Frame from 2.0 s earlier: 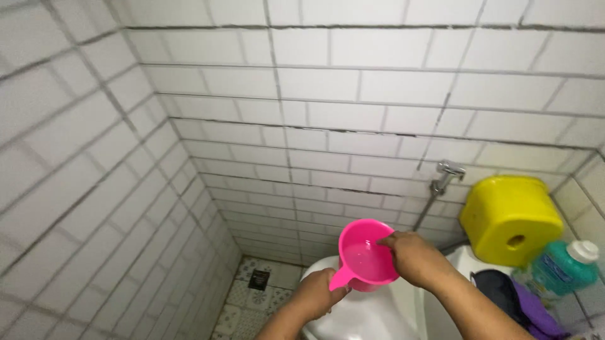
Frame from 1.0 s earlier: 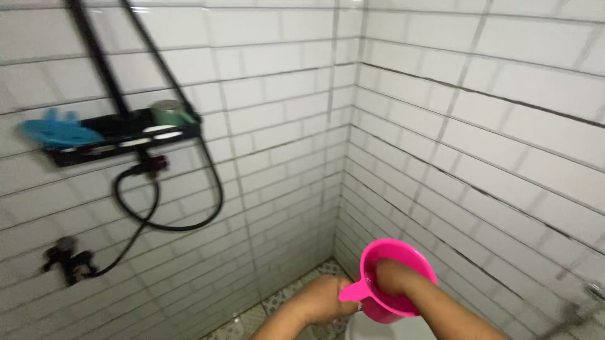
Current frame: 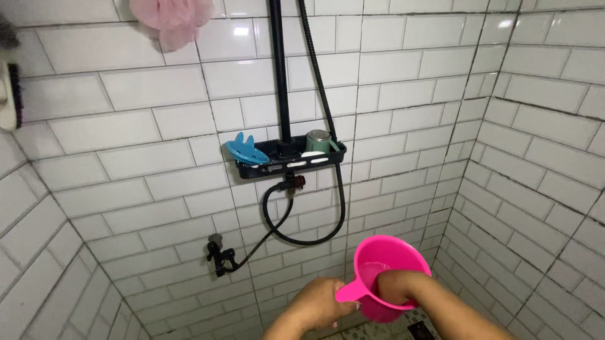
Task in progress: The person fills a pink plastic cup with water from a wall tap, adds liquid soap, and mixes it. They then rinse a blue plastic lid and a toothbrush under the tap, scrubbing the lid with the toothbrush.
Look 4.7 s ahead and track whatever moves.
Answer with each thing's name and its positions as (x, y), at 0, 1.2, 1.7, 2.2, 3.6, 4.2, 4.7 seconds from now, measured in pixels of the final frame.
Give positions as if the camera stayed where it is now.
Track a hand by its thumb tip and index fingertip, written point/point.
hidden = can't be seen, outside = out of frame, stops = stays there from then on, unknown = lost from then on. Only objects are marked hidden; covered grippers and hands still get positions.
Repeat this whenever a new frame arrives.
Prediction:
pink plastic dipper cup: (390, 274) outside outside outside hidden hidden hidden
left hand: (358, 306)/(348, 309) outside outside outside (304, 202)/(297, 189) (210, 172)/(210, 163) (217, 187)/(221, 179)
right hand: (388, 304)/(386, 301) outside outside outside (366, 200)/(360, 188) (248, 159)/(253, 148) (243, 149)/(246, 145)

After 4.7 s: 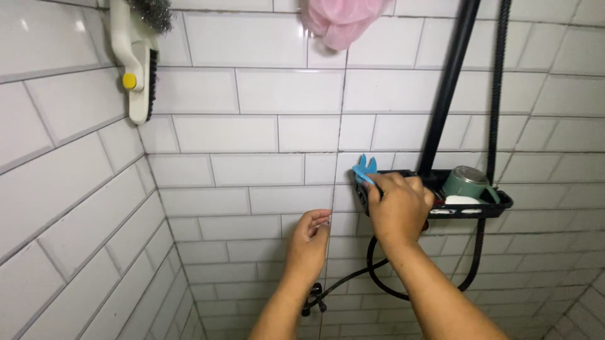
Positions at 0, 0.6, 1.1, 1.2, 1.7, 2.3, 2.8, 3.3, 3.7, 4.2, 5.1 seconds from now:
blue perforated soap dish lid: (366, 173) (312, 236) (271, 319) (276, 321) (308, 326) (319, 324) (314, 326) (316, 332) (305, 333) (304, 330) (285, 327)
left hand: (326, 225)/(328, 213) (297, 244)/(305, 239) (267, 329)/(260, 327) (274, 333)/(268, 330) (301, 331)/(301, 332) (313, 336)/(313, 328) (304, 328)/outside (315, 332)/(311, 331) (301, 336)/outside (303, 331)/(310, 337) (270, 339)/outside
right hand: (369, 184)/(371, 178) (321, 268)/(315, 255) (299, 284)/(319, 291) (301, 283)/(317, 292) (346, 301)/(344, 305) (333, 313)/(332, 310) (331, 304)/(327, 312) (332, 313)/(330, 316) (316, 311)/(318, 320) (314, 314)/(315, 326) (335, 299)/(322, 312)

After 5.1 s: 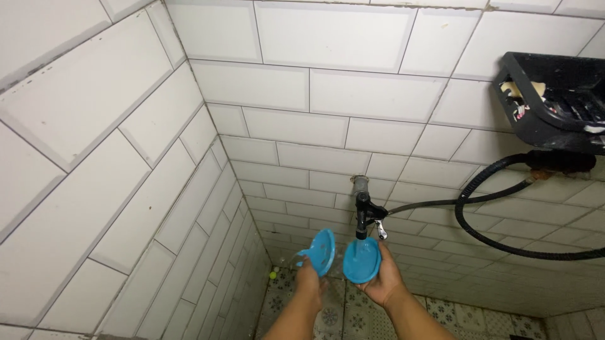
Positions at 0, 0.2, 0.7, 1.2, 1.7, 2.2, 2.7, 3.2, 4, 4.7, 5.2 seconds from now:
blue perforated soap dish lid: (320, 252) (315, 260) (339, 283) (335, 247) (435, 310) outside outside outside outside (380, 252) (358, 250)
blue oval soap dish tray: (362, 261) (354, 258) (344, 257) (347, 263) (403, 281) outside outside outside outside (390, 281) (367, 277)
purple and white toothbrush: hidden hidden hidden hidden hidden hidden outside outside outside (447, 326) (408, 318)
left hand: (304, 258)/(309, 265) (297, 268)/(306, 274) (323, 269)/(323, 251) (334, 252)/(335, 255) (397, 287)/(399, 292) outside outside outside outside (373, 265)/(377, 266) (352, 262)/(354, 260)
right hand: (382, 241)/(363, 248) (372, 235)/(359, 244) (364, 247)/(357, 252) (367, 244)/(365, 243) (437, 275)/(441, 261) outside outside outside outside (430, 326)/(424, 317) (404, 318)/(397, 310)

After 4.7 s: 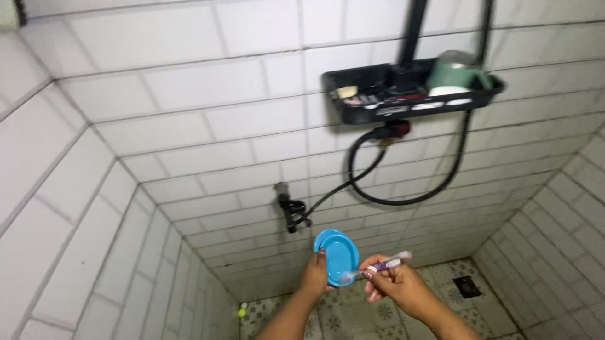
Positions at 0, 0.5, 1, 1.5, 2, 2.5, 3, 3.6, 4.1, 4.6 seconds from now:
blue perforated soap dish lid: (324, 237) (307, 242) (286, 246) (289, 243) (273, 245) (258, 247) (269, 246) (271, 259) (269, 246) (259, 253)
blue oval soap dish tray: (338, 259) (320, 263) (304, 256) (307, 250) (294, 250) (281, 251) (289, 256) (291, 273) (289, 256) (277, 251)
purple and white toothbrush: (377, 267) (352, 276) (320, 270) (311, 253) (303, 259) (302, 267) (296, 245) (288, 240) (295, 244) (295, 249)
left hand: (321, 249)/(326, 251) (304, 254)/(306, 254) (287, 253)/(290, 257) (293, 253)/(298, 251) (282, 254)/(283, 257) (267, 256)/(273, 260) (274, 256)/(275, 260) (274, 268)/(274, 274) (274, 256)/(276, 259) (265, 261)/(267, 259)
right hand: (368, 274)/(364, 271) (351, 279)/(345, 275) (334, 270)/(329, 268) (322, 260)/(321, 258) (318, 266)/(315, 259) (314, 269)/(312, 265) (314, 253)/(310, 249) (312, 239)/(301, 239) (306, 251)/(304, 244) (305, 257)/(305, 255)

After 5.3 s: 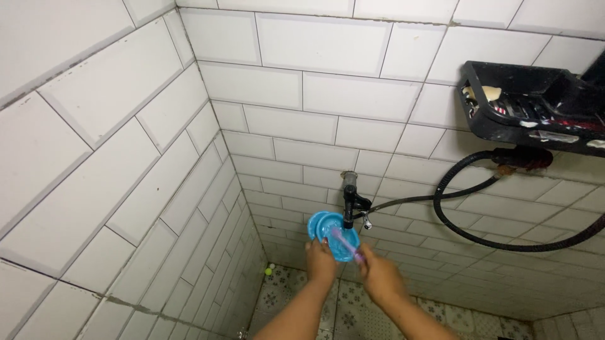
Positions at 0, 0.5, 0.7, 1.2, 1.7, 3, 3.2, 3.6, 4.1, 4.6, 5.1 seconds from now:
blue perforated soap dish lid: (315, 225) (301, 224) (301, 231) (324, 239) (326, 237) (332, 236) (328, 232) (335, 234) (336, 238) (333, 231) (338, 228)
blue oval soap dish tray: (337, 237) (323, 229) (322, 238) (342, 254) (344, 257) (314, 234) (310, 234) (316, 239) (318, 239) (316, 234) (320, 228)
purple and white toothbrush: (349, 246) (349, 258) (346, 264) (355, 242) (351, 243) (338, 268) (344, 262) (350, 258) (364, 255) (360, 247) (355, 254)
left hand: (325, 240)/(324, 241) (316, 237)/(318, 236) (311, 244)/(310, 242) (327, 251)/(334, 253) (331, 250)/(328, 250) (309, 242)/(321, 238) (308, 244)/(316, 238) (316, 245)/(325, 240) (318, 244)/(326, 242) (315, 239)/(322, 236) (317, 232)/(327, 231)
right hand: (361, 263)/(359, 256) (358, 267)/(359, 263) (363, 274)/(359, 269) (363, 253)/(364, 249) (361, 254)/(358, 243) (352, 276)/(351, 266) (352, 275)/(352, 270) (361, 267)/(360, 260) (368, 269)/(366, 260) (369, 260)/(366, 254) (364, 259)/(360, 259)

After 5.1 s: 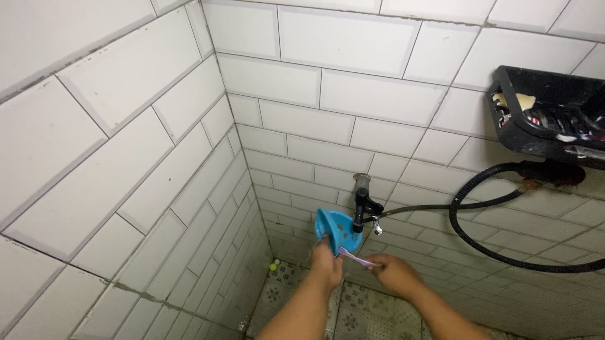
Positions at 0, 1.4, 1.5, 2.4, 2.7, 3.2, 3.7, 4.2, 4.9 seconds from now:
blue perforated soap dish lid: (345, 232) (337, 241) (339, 244) (341, 240) (340, 240) (346, 244) (340, 240) (336, 241) (342, 248)
blue oval soap dish tray: (326, 231) (318, 235) (320, 238) (324, 235) (322, 234) (327, 237) (322, 234) (316, 238) (322, 241)
purple and white toothbrush: (361, 261) (364, 254) (356, 269) (366, 253) (366, 255) (365, 252) (365, 253) (359, 264) (360, 248)
left hand: (323, 235)/(333, 235) (315, 243)/(320, 246) (316, 244)/(321, 246) (321, 240)/(326, 245) (319, 242)/(323, 248) (324, 243)/(332, 246) (319, 241)/(326, 244) (315, 244)/(325, 241) (321, 250)/(328, 251)
right hand: (370, 267)/(365, 266) (376, 266)/(372, 258) (373, 275)/(368, 271) (376, 264)/(371, 266) (379, 266)/(371, 268) (375, 262)/(372, 263) (377, 263)/(371, 264) (370, 277)/(363, 278) (372, 260)/(363, 259)

